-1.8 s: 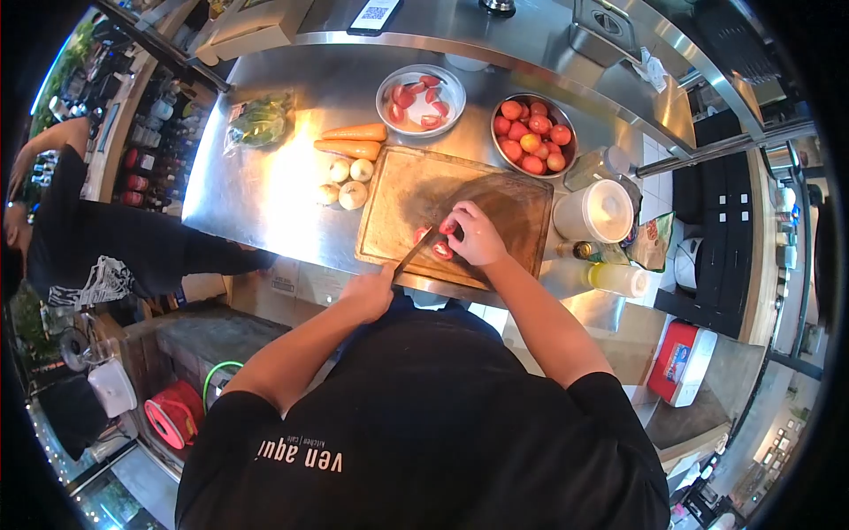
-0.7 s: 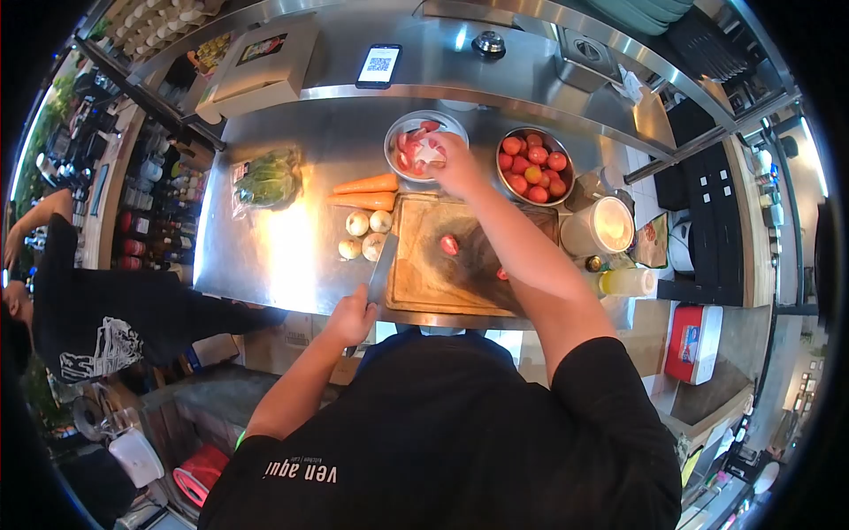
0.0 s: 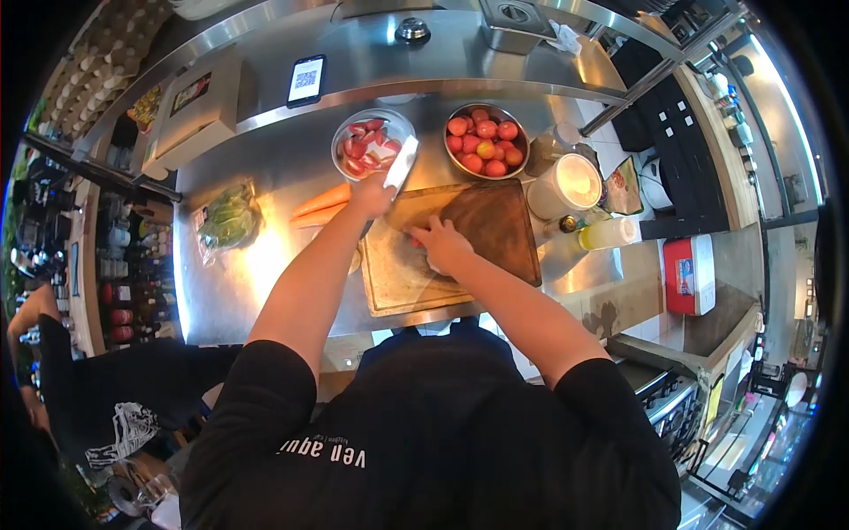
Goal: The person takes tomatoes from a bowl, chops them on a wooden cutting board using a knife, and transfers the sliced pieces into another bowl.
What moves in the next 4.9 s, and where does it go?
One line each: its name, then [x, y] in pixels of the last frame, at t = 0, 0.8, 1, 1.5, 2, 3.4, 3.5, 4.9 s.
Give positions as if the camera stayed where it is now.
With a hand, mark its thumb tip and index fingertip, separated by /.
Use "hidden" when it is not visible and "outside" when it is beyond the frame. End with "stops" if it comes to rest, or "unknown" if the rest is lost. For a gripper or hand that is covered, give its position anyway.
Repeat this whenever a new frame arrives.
kitchen knife: [394, 176] [372, 223] [372, 263] [387, 269] [400, 245] [391, 284] [410, 280] [438, 290]
shallow silver bowl: [374, 146] [386, 169] stops
small red tomato: [495, 168] [495, 168] [495, 168] [495, 168] [495, 168] [461, 234] [462, 249] [476, 258]
left hand: [390, 183]/[389, 171] [372, 242]/[371, 228] [377, 284]/[379, 275] [385, 289]/[382, 268] [396, 265]/[395, 241] [392, 305]/[393, 300] [405, 301]/[401, 295] [431, 319]/[422, 310]
right hand: [435, 248]/[411, 222] [421, 161]/[419, 146] [456, 217]/[452, 184] [468, 259]/[474, 207] [485, 196]/[488, 164] [465, 243]/[467, 217] [464, 257]/[464, 235] [488, 266]/[484, 257]

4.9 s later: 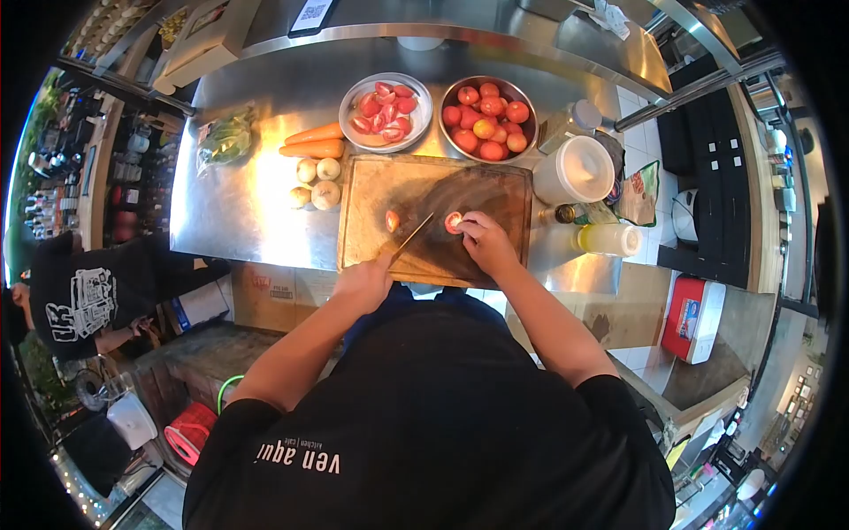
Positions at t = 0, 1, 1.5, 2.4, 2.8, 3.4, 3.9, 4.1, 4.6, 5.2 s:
kitchen knife: [403, 245] [415, 249] [373, 241] [390, 241] [356, 257] [337, 245] [353, 249] [360, 244] [385, 232] [412, 223]
small red tomato: [454, 223] [457, 224] [409, 215] [454, 222] [405, 203] [382, 112] hidden hidden hidden hidden
small yellow-orange tomato: [484, 129] [484, 129] [484, 129] [484, 129] [484, 129] [484, 129] [484, 129] [477, 125] [424, 215] [426, 216]
left hand: [387, 273]/[382, 262] [401, 272]/[395, 261] [363, 265]/[356, 255] [375, 269]/[369, 259] [346, 281]/[340, 271] [328, 269]/[323, 262] [342, 270]/[337, 263] [347, 267]/[342, 260] [370, 253]/[365, 245] [399, 250]/[392, 238]
right hand: [463, 233]/[459, 223] [464, 242]/[464, 217] [413, 223]/[406, 212] [455, 236]/[453, 194] [418, 221]/[399, 190] [377, 128]/[376, 104] [464, 142]/[485, 110] [469, 139]/[485, 113] [433, 224]/[432, 203] [433, 222]/[430, 210]

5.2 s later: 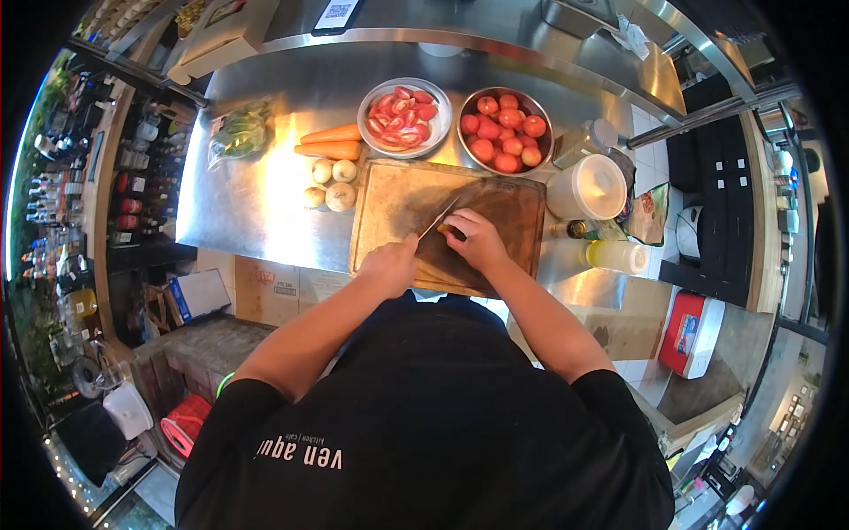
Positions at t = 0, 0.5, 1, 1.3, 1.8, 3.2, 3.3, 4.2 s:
kitchen knife: [427, 231] [418, 245] [444, 240] [439, 241] [391, 244] [392, 257] [413, 257] [455, 247]
small yellow-orange tomato: [444, 227] [463, 227] [462, 224] [461, 224] [434, 215] [446, 225] stops
left hand: [413, 257]/[407, 245] [400, 269]/[395, 259] [428, 262]/[423, 252] [422, 267]/[416, 255] [382, 268]/[375, 258] [381, 272]/[375, 268] [402, 273]/[396, 268] [447, 257]/[435, 258]
right hand: [448, 231]/[447, 219] [471, 237]/[466, 228] [466, 235]/[463, 227] [470, 239]/[469, 230] [449, 223]/[444, 211] [477, 236]/[471, 220] [473, 238]/[468, 229] [475, 243]/[476, 238]

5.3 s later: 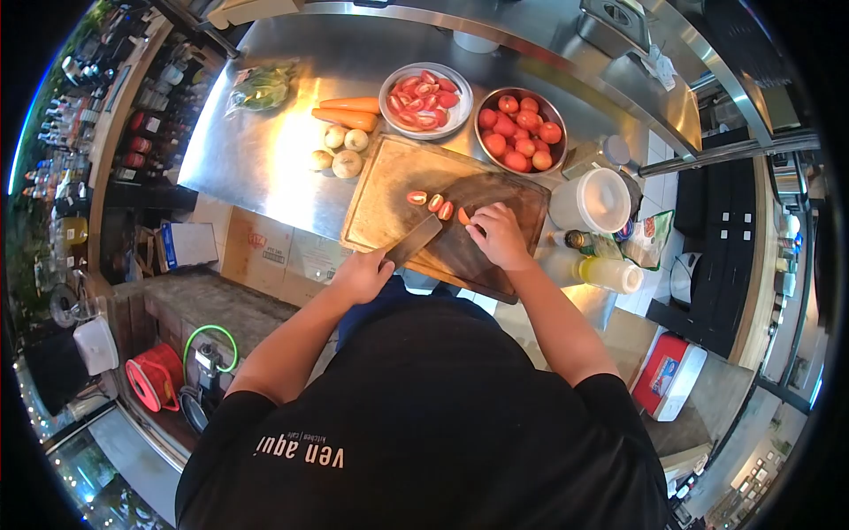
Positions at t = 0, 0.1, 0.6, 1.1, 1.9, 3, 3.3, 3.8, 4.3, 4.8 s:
kitchen knife: [405, 248] [403, 247] [390, 240] [393, 235] [413, 216] [391, 256] [390, 241] [379, 235] [360, 218] [396, 198]
small yellow-orange tomato: [446, 211] [446, 211] [446, 211] [446, 211] [442, 210] [438, 220] [438, 220] [440, 212] [467, 202] [457, 210]
left hand: [391, 259]/[381, 258] [389, 260]/[379, 258] [375, 254]/[365, 256] [378, 249]/[367, 249] [398, 233]/[389, 231] [376, 267]/[364, 268] [374, 255]/[364, 255] [364, 249]/[355, 251] [353, 234]/[344, 236] [392, 143]/[383, 136]
right hand: [470, 227]/[473, 222] [470, 227]/[473, 222] [478, 220]/[476, 205] [461, 206]/[464, 187] [451, 211]/[453, 206] [457, 222]/[458, 217] [491, 225]/[494, 221] [443, 224]/[442, 216] [467, 202]/[465, 189] [462, 209]/[456, 201]

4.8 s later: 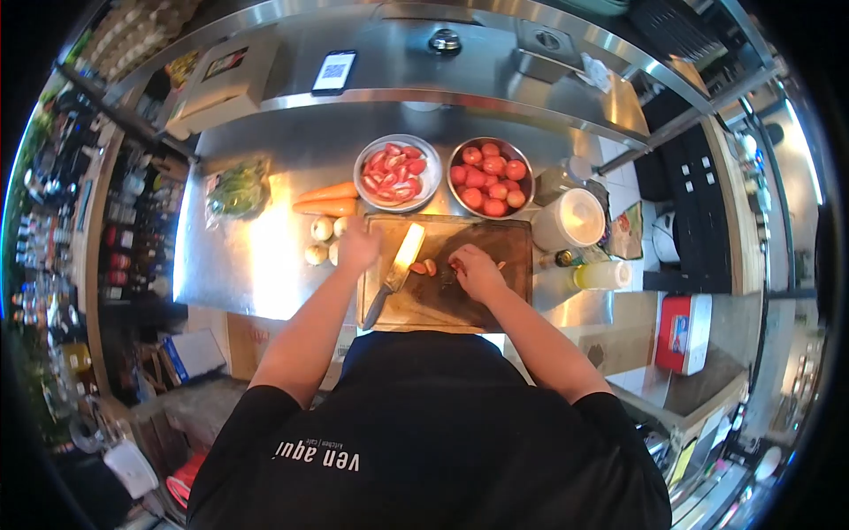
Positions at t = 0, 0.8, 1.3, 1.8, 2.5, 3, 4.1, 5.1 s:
kitchen knife: [397, 273] [397, 273] [397, 273] [397, 273] [397, 273] [397, 273] [389, 274] [415, 285]
shallow silver bowl: [397, 172] [441, 158] [510, 151] [525, 141] [477, 129] [388, 177] [404, 173] [404, 173]
small yellow-orange tomato: [455, 268] [464, 261] [464, 261] [464, 261] [464, 261] [457, 262] [394, 158] [394, 158]
left hand: [381, 224]/[369, 218] [400, 162]/[393, 143] [470, 136]/[497, 106] [492, 125]/[532, 107] [419, 137]/[433, 96] [368, 202]/[366, 194] [377, 299]/[370, 281] [408, 300]/[399, 298]
right hand: [460, 266]/[453, 260] [492, 264]/[501, 237] [496, 235]/[521, 205] [503, 226]/[530, 191] [511, 219]/[516, 196] [463, 261]/[464, 234] [433, 244]/[422, 237] [441, 275]/[442, 273]

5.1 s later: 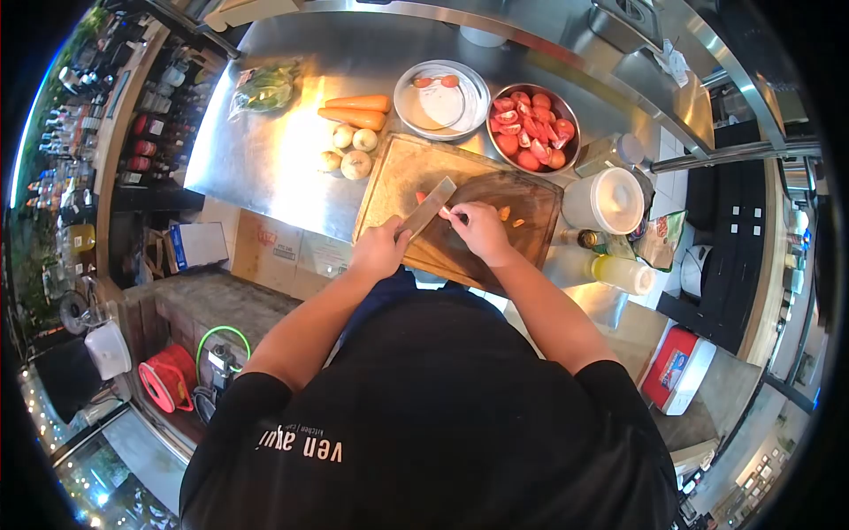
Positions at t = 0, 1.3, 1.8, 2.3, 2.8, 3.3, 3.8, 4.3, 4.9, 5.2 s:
kitchen knife: [422, 216] [379, 240] [365, 226] [364, 219] [394, 213] [408, 205] [400, 235] [377, 222] [361, 215] [363, 211]
left hand: [409, 229]/[400, 225] [367, 253]/[360, 252] [356, 241]/[349, 240] [355, 235]/[348, 234] [385, 224]/[378, 218] [404, 211]/[394, 209] [385, 245]/[378, 241] [362, 239]/[354, 238] [350, 230]/[344, 229] [350, 228]/[344, 228]
right hand: [451, 212]/[454, 211] [485, 213]/[483, 204] [435, 197]/[440, 187] [421, 201]/[427, 197] [435, 198]/[438, 192] [442, 201]/[444, 199] [448, 200]/[448, 192] [463, 204]/[461, 194] [441, 203]/[433, 177] [442, 145]/[440, 124]

